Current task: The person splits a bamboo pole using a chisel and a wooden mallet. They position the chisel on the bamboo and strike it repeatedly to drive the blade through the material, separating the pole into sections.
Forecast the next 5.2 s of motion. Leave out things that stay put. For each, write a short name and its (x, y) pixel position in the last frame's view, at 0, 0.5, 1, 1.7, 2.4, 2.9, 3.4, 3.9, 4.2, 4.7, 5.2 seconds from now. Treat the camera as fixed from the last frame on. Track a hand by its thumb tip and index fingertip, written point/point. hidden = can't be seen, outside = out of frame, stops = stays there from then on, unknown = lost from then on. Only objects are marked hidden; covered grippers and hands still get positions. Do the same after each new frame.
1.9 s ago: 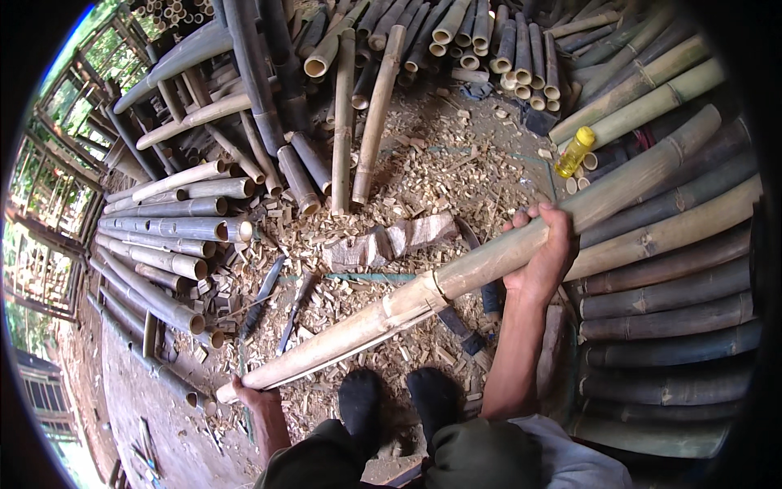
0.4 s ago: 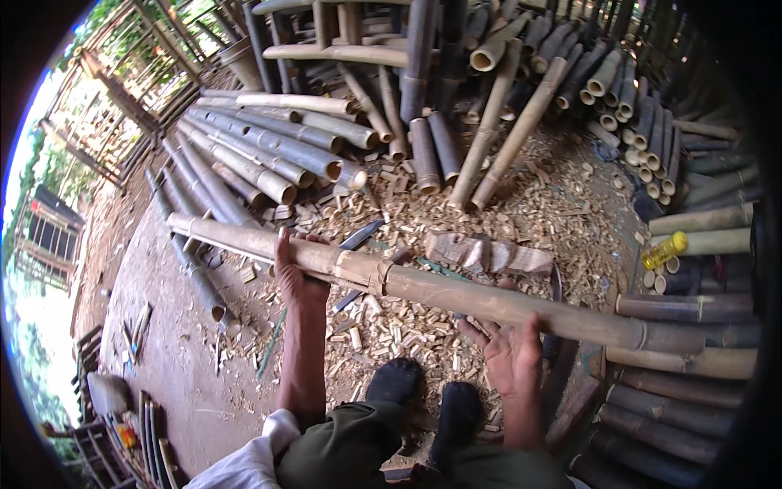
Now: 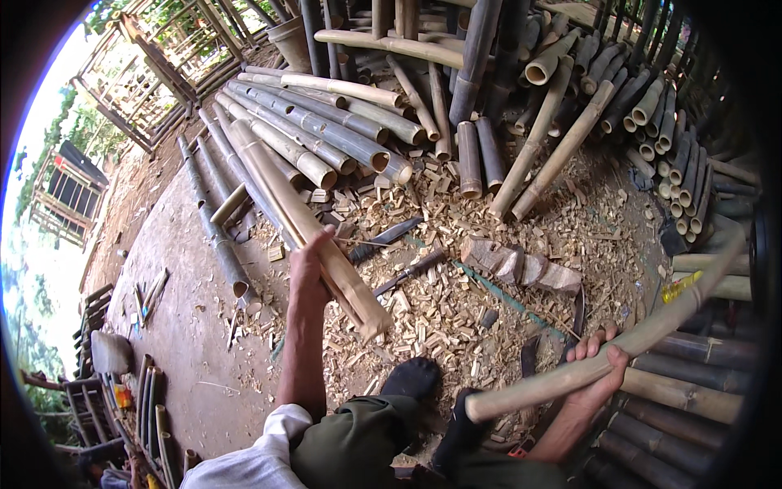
slotted pale bamboo piece: (305, 232) (336, 186) (301, 149) (301, 149) (295, 153) (242, 185) (240, 197) (220, 172) stops
greenish-tan bamboo pole: (623, 348) (540, 284) (449, 224) (329, 150) (315, 148) (237, 176) (219, 188) (248, 193) (247, 194) (229, 171) (237, 170)
left hand: (336, 227)/(335, 232) (352, 183)/(343, 198) (477, 358)/(477, 326) (357, 154)/(340, 165) (352, 168)/(351, 174) (257, 196)/(265, 202) (220, 214)/(239, 204) (256, 237)/(275, 240) (266, 229)/(277, 236) (227, 200)/(225, 206) (402, 345)/(403, 339)
right hand: (614, 348)/(609, 329) (508, 359)/(524, 330) (474, 302)/(483, 261) (477, 368)/(475, 353) (479, 377)/(478, 361) (473, 383)/(471, 369) (474, 383)/(471, 369) (472, 385)/(469, 371) (472, 385)/(470, 373) (465, 385)/(462, 373) (445, 405)/(440, 408)

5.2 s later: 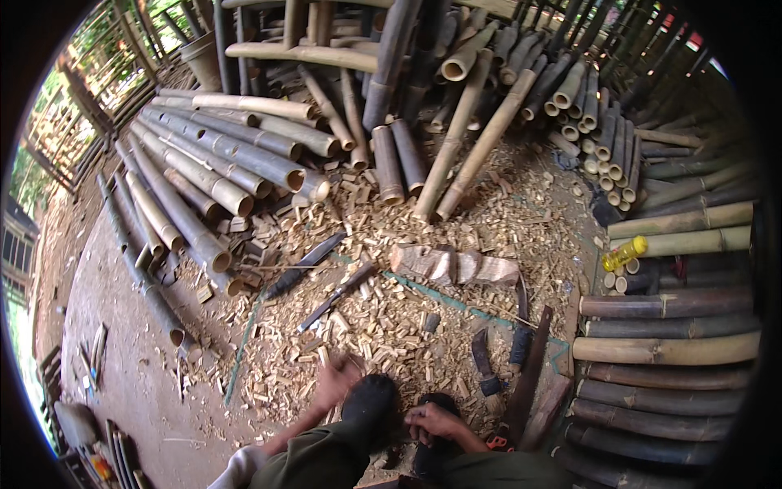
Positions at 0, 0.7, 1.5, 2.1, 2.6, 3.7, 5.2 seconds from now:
tan bamboo pole: (486, 142) (485, 141) (539, 261) (551, 289) (456, 345) (456, 334) (460, 378)
notched wooden block: (455, 265) (455, 265) (455, 265) (458, 266) (443, 281) stops
left hand: (346, 367)/(346, 361) (394, 405)/(390, 395) (484, 257)/(521, 211) (465, 297)/(468, 235) (407, 290)/(420, 258) (192, 379)/(193, 358) (264, 381)/(256, 353)
right hand: (406, 415)/(401, 419) (434, 199)/(464, 193) (578, 418)/(539, 384) (487, 409)/(513, 393) (442, 447)/(472, 430) (440, 450)/(465, 429) (430, 476)/(461, 458)

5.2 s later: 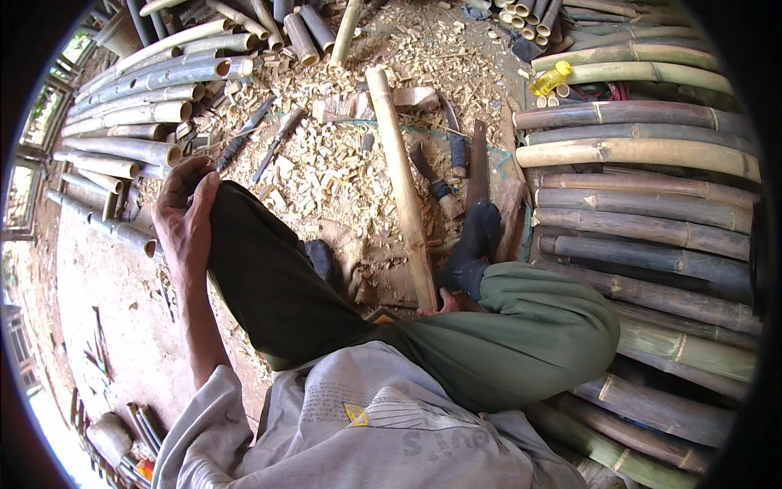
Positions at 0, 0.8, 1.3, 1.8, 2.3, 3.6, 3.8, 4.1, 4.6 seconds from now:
tan bamboo pole: (401, 183) (382, 186) (386, 160) (382, 142) stops
metal chisel: (279, 143) (279, 143) (279, 143) (270, 152) (311, 74) (382, 46) (382, 58) (371, 52) (374, 47)
wooden club mallet: (510, 214) (510, 214) (510, 214) (510, 214) (501, 207) (464, 75) (461, 56) outside outside
left hand: (206, 176)/(199, 162) (213, 165)/(209, 154) (214, 130)/(221, 131) (286, 142)/(274, 137) (308, 51)/(308, 60) (414, 36)/(404, 50) (410, 44)/(402, 56) (389, 47)/(387, 49) (392, 35)/(386, 51)
right hand: (416, 313)/(441, 290) (415, 310)/(437, 291) (422, 308)/(443, 294) (457, 291)/(475, 290) (496, 235)/(518, 238) (478, 137)/(482, 127) (483, 118)/(486, 110) (451, 14)/outside outside

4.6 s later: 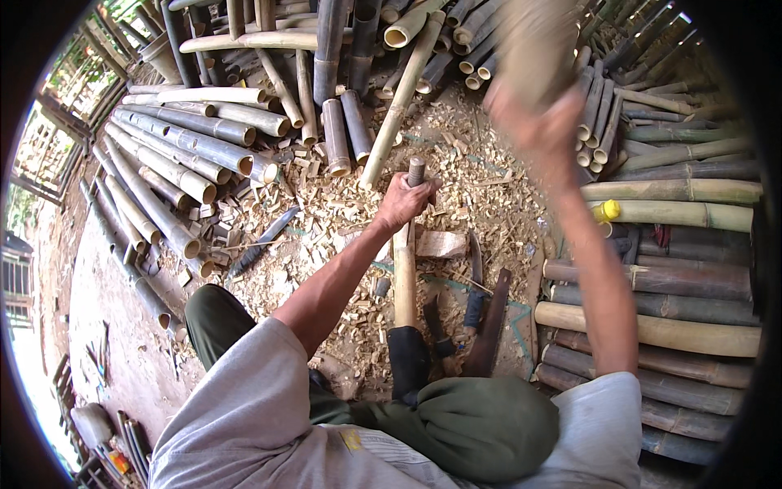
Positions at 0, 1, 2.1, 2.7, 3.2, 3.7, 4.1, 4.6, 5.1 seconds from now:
metal chisel: (413, 196) (411, 191) (405, 229) (450, 208) (446, 210) (440, 211) (439, 202) (437, 204) (431, 204)
wooden club mallet: (538, 49) (466, 92) (459, 119) (544, 248) (539, 262) (486, 174) (621, 139) (595, 141) (568, 208)
left hand: (437, 180)/(428, 196) (435, 174)/(428, 191) (420, 210)/(416, 217) (483, 210)/(465, 213) (477, 211)/(464, 211) (474, 204)/(474, 200) (456, 209)/(462, 204) (463, 194)/(453, 201) (446, 200)/(432, 204)
right hand: (494, 113)/(516, 76) (490, 154)/(498, 126) (497, 176)/(499, 135) (524, 280)/(538, 253) (523, 293)/(538, 263) (514, 206)/(533, 175) (586, 142)/(598, 137) (589, 161)/(582, 156) (556, 231)/(560, 218)

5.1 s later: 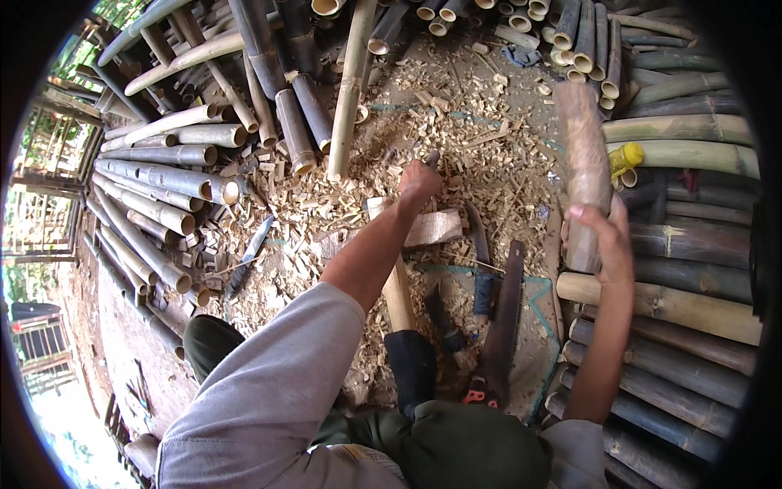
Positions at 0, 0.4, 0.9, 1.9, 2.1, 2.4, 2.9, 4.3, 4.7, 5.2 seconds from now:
tan bamboo pole: (400, 303) (400, 303) (400, 303) (400, 303) (401, 295) (403, 305) (426, 302) (385, 295) (393, 302) (383, 315)
metal chisel: (423, 178) (321, 194) (283, 276) stops
wooden club mallet: (586, 171) (502, 188) (497, 201) stops
left hand: (441, 171)/(427, 176) (344, 166)/(340, 176) (363, 247)/(355, 244) (413, 263)/(406, 268) (409, 263)/(399, 261) (404, 250)/(396, 251) (203, 310)/(198, 307) (403, 314)/(380, 305) (409, 329)/(391, 322) (403, 266)/(397, 269)
right hand: (572, 206)/(578, 183) (495, 215)/(525, 194) (387, 207)/(399, 211) (403, 225)/(421, 223) (427, 221)/(434, 219) (463, 309)/(471, 300) (454, 401)/(457, 389) (393, 197)/(405, 199) (389, 217)/(402, 207) (393, 215)/(396, 219)

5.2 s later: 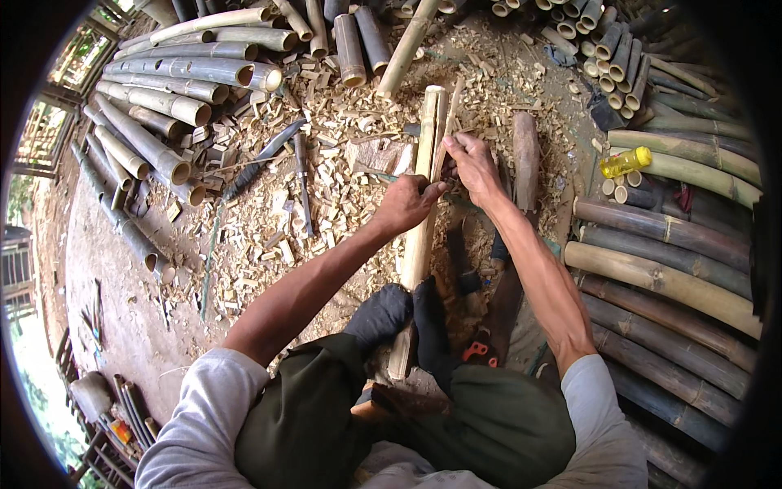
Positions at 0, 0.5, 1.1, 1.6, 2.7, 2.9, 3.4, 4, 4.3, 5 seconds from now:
tan bamboo pole: (420, 226) (426, 232) (428, 190) stops
notched wooden block: (413, 159) (413, 159) (427, 159) (431, 187) stops
metal chisel: (303, 181) (303, 181) (303, 181) (303, 181) (358, 119) (416, 130) (362, 184) (364, 172) (370, 175) (426, 171)
wooden club mallet: (525, 159) (525, 159) (525, 159) (525, 159) (524, 156) (532, 156) (572, 186) (560, 184) (556, 185) (413, 104)
short curved knife: (462, 263) (462, 263) (462, 263) (468, 246) (537, 309) stops
left hand: (443, 186)/(429, 194) (451, 195)/(443, 210) (380, 168)/(386, 128) (367, 175)/(355, 137) (368, 85)/(375, 93) (440, 102)/(445, 110) (349, 140)/(365, 150) (351, 124)/(366, 138) (358, 128)/(373, 142) (462, 136)/(452, 148)
right hand: (444, 135)/(440, 144) (458, 140)/(449, 152) (408, 274)/(428, 264) (446, 256)/(463, 246) (518, 182)/(539, 174) (524, 180)/(544, 171) (572, 202)/(557, 198) (555, 222)/(549, 203) (553, 224)/(546, 208) (491, 153)/(483, 101)

